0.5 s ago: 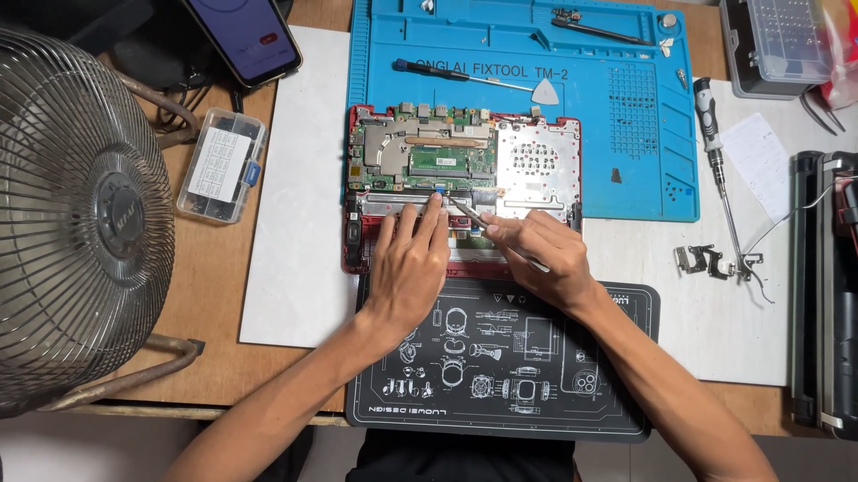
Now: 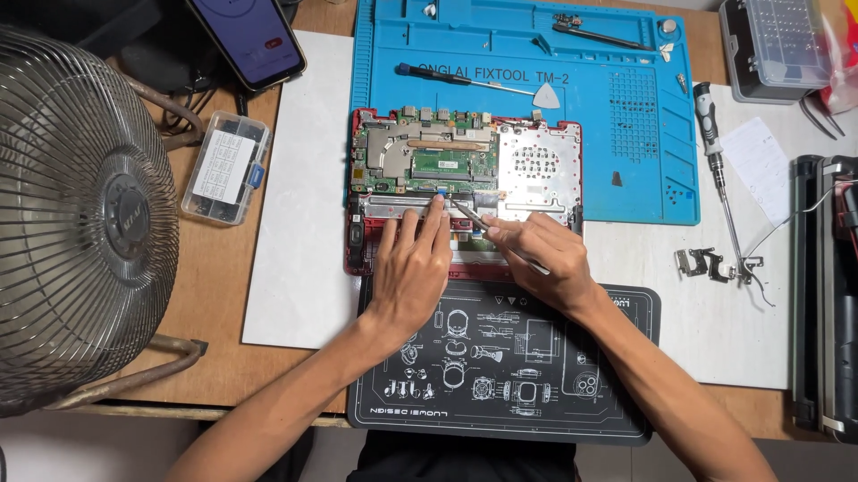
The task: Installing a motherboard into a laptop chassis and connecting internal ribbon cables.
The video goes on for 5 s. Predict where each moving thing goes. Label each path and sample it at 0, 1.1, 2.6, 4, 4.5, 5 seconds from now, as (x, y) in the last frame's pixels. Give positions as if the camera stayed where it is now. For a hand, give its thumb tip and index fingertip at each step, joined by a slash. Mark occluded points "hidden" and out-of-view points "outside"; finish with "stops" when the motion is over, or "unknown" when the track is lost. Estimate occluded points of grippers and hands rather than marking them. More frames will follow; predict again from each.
metal tweezers: (477, 220) (477, 220) (479, 221) (477, 222) (478, 221) (490, 233)

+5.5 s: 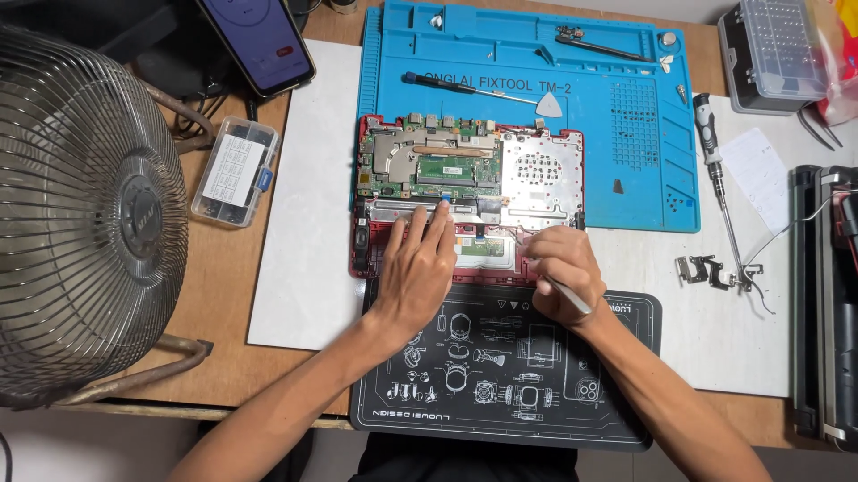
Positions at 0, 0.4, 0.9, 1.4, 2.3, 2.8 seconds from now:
metal tweezers: (563, 289) (517, 298) (515, 317) (487, 260) (591, 172) (602, 171)
left hand: (441, 252)/(449, 225) (441, 252)/(449, 225) (441, 252)/(448, 225) (441, 252)/(446, 225) (448, 238)/(453, 222) (452, 238)/(456, 215)
right hand: (533, 287)/(528, 267) (513, 293)/(503, 277) (488, 276)/(493, 259) (488, 214)/(455, 196) (582, 188)/(595, 171) (607, 191)/(611, 176)

